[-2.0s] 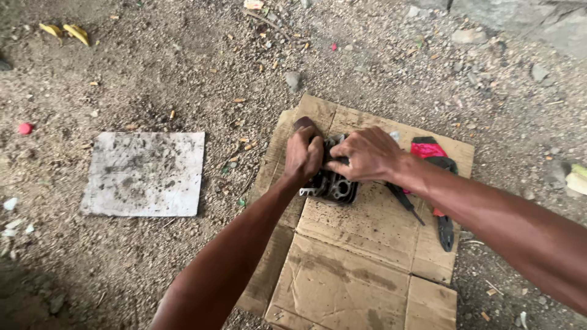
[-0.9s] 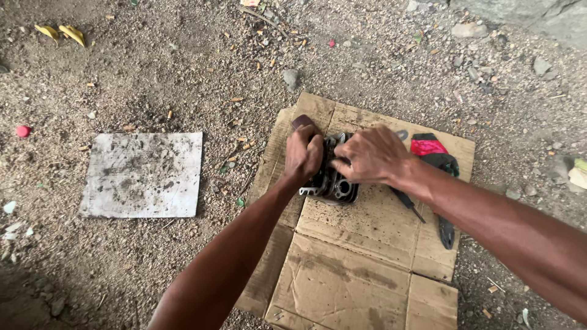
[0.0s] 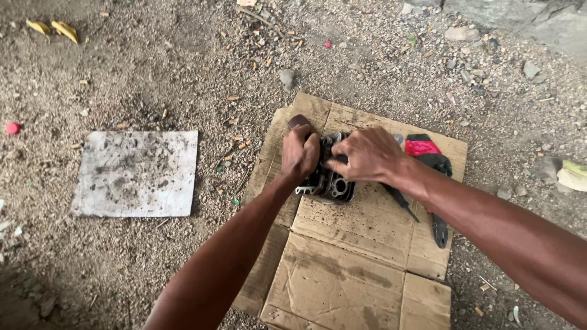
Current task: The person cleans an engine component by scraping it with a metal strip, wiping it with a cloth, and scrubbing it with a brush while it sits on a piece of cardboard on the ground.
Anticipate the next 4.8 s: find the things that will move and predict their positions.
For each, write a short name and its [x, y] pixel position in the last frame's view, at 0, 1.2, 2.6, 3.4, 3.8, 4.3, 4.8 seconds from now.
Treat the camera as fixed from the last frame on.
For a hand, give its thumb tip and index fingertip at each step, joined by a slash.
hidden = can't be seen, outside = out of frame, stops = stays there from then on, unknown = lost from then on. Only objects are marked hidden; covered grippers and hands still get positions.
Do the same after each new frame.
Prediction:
flat metal saw-blade strip: [364, 151] [364, 159] [349, 160] [348, 163] [360, 157] [360, 164] [364, 154]
right hand: [330, 167]/[341, 155] [330, 172]/[340, 160] [334, 168]/[346, 165] [334, 176]/[342, 162] [330, 180]/[345, 172] [325, 190]/[358, 182] [330, 169]/[360, 173]

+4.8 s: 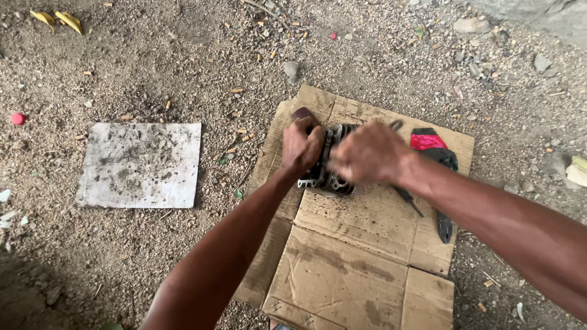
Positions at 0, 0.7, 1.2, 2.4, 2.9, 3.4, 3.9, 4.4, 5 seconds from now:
finned metal engine cylinder: [325, 167] [326, 166] [336, 169] [338, 167] [334, 165] [335, 161] [342, 161] [337, 169] [328, 175]
flat metal saw-blade strip: [367, 147] [364, 152] [377, 117] [378, 118] [373, 150] [368, 160] [373, 166] [370, 168] [378, 145]
left hand: [316, 131]/[322, 132] [319, 132]/[321, 134] [325, 137]/[325, 140] [324, 117]/[326, 140] [323, 115]/[327, 139] [323, 114]/[321, 140] [335, 135]/[326, 136] [338, 144]/[323, 130] [333, 137]/[318, 147]
right hand: [332, 162]/[363, 166] [333, 177]/[359, 170] [340, 136]/[373, 136] [367, 128]/[375, 134] [344, 170]/[373, 169] [342, 173]/[369, 182] [344, 184]/[377, 181] [352, 176]/[382, 174] [359, 153]/[371, 149]

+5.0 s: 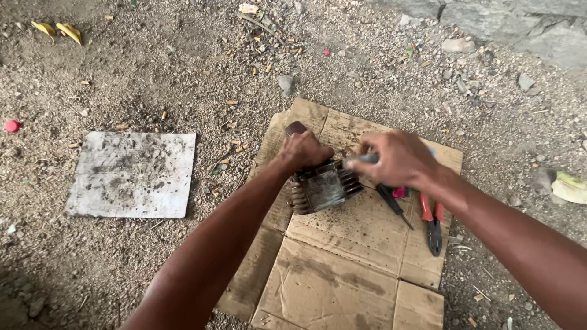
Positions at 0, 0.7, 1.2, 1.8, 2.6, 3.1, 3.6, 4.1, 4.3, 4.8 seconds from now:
finned metal engine cylinder: [324, 187] [320, 188] [318, 185] [311, 185] stops
flat metal saw-blade strip: [371, 159] [374, 134] [374, 132] [358, 147] [360, 127] [359, 129] [351, 132] [351, 133] [349, 144] [348, 135]
left hand: [329, 150]/[315, 159] [330, 152]/[320, 155] [327, 150]/[320, 154] [327, 150]/[315, 157] [324, 151]/[316, 150] [319, 151]/[318, 151] [318, 151]/[316, 152] [324, 151]/[319, 151] [313, 152]/[313, 153] [317, 150]/[319, 145]
right hand: [352, 166]/[365, 163] [354, 141]/[370, 144] [351, 138]/[362, 141] [332, 154]/[347, 155] [335, 133]/[348, 136] [334, 134]/[347, 141] [329, 141]/[337, 143] [330, 138]/[340, 142] [331, 147]/[339, 152] [335, 139]/[347, 143]

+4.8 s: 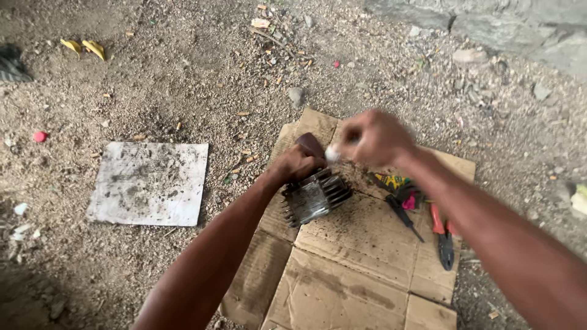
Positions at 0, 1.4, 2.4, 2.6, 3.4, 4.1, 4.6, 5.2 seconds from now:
finned metal engine cylinder: [314, 197] [310, 198] [320, 177] [320, 179] [315, 185] [313, 198] stops
flat metal saw-blade strip: [350, 147] [355, 158] [345, 150] [337, 147] [337, 109] [305, 127] [302, 127] [318, 125]
left hand: [321, 161]/[323, 156] [324, 159]/[320, 157] [330, 196]/[309, 158] [328, 190]/[309, 152] [302, 196]/[317, 162] [284, 193]/[316, 163] stops
right hand: [338, 151]/[349, 154] [324, 169]/[327, 169] [337, 153]/[337, 153] [334, 151]/[331, 141] [328, 129]/[328, 131] [309, 154]/[306, 143] [305, 145]/[299, 128] [319, 153]/[318, 154]

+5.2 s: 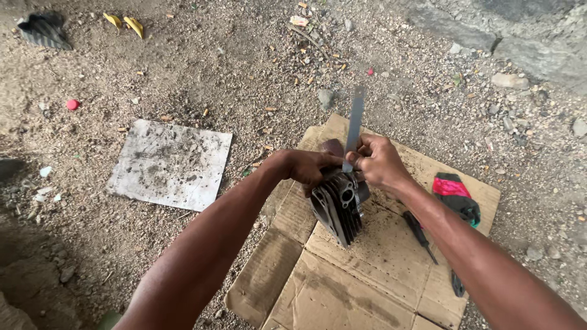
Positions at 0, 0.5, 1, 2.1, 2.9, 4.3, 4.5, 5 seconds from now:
finned metal engine cylinder: [338, 204] [339, 206] [339, 202] [340, 195] [354, 195] stops
flat metal saw-blade strip: [354, 130] [360, 133] [362, 129] [339, 124] [399, 138] [373, 124] [368, 122] [366, 126]
left hand: [313, 193]/[348, 167] [312, 192]/[351, 169] [315, 190]/[349, 165] [318, 202]/[342, 169] [373, 199]/[356, 172] [376, 199]/[358, 162] [375, 194]/[352, 168] [374, 194]/[353, 172]
right hand: [351, 158]/[350, 159] [354, 159]/[354, 164] [355, 155]/[352, 159] [339, 155]/[334, 150] [376, 156]/[378, 154] [368, 152]/[370, 148] [365, 150]/[369, 151] [363, 152]/[367, 154]

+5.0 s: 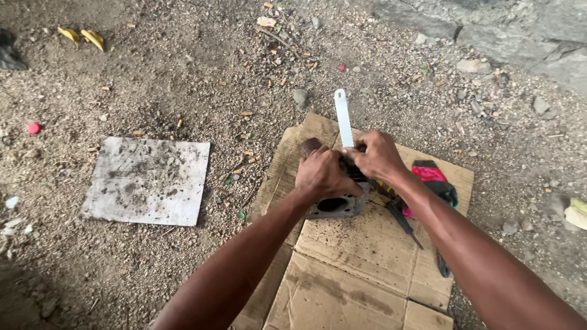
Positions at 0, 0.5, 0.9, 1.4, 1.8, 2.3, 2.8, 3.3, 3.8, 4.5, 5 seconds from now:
finned metal engine cylinder: [338, 195] [340, 195] [338, 195] [341, 194] [341, 195] [342, 196] [342, 196] [344, 195] [341, 196] [329, 198] [323, 192]
flat metal saw-blade strip: [345, 124] [345, 119] [347, 121] [345, 126] [344, 123] [343, 129] [356, 130] [386, 125] [382, 215] stops
multicoloured cloth rag: [429, 185] [429, 185] [429, 185] [429, 185] [429, 185] [429, 185] [429, 185] [429, 185] [436, 186] [340, 152] [371, 197]
left hand: [360, 191]/[337, 171] [361, 191]/[336, 169] [361, 192]/[335, 166] [363, 192]/[338, 164] [361, 192]/[339, 165] [361, 195]/[337, 167] [362, 195]/[341, 164] [361, 198]/[340, 169] [314, 201]/[350, 164] [302, 194]/[322, 174] [292, 195]/[319, 165]
right hand: [345, 150]/[349, 151] [348, 148]/[349, 148] [346, 147]/[350, 148] [351, 152]/[349, 151] [352, 149]/[348, 147] [349, 156]/[348, 155] [350, 158]/[350, 154] [371, 147]/[366, 146] [398, 188]/[399, 184] [345, 147]/[346, 141] [389, 194]/[368, 192]

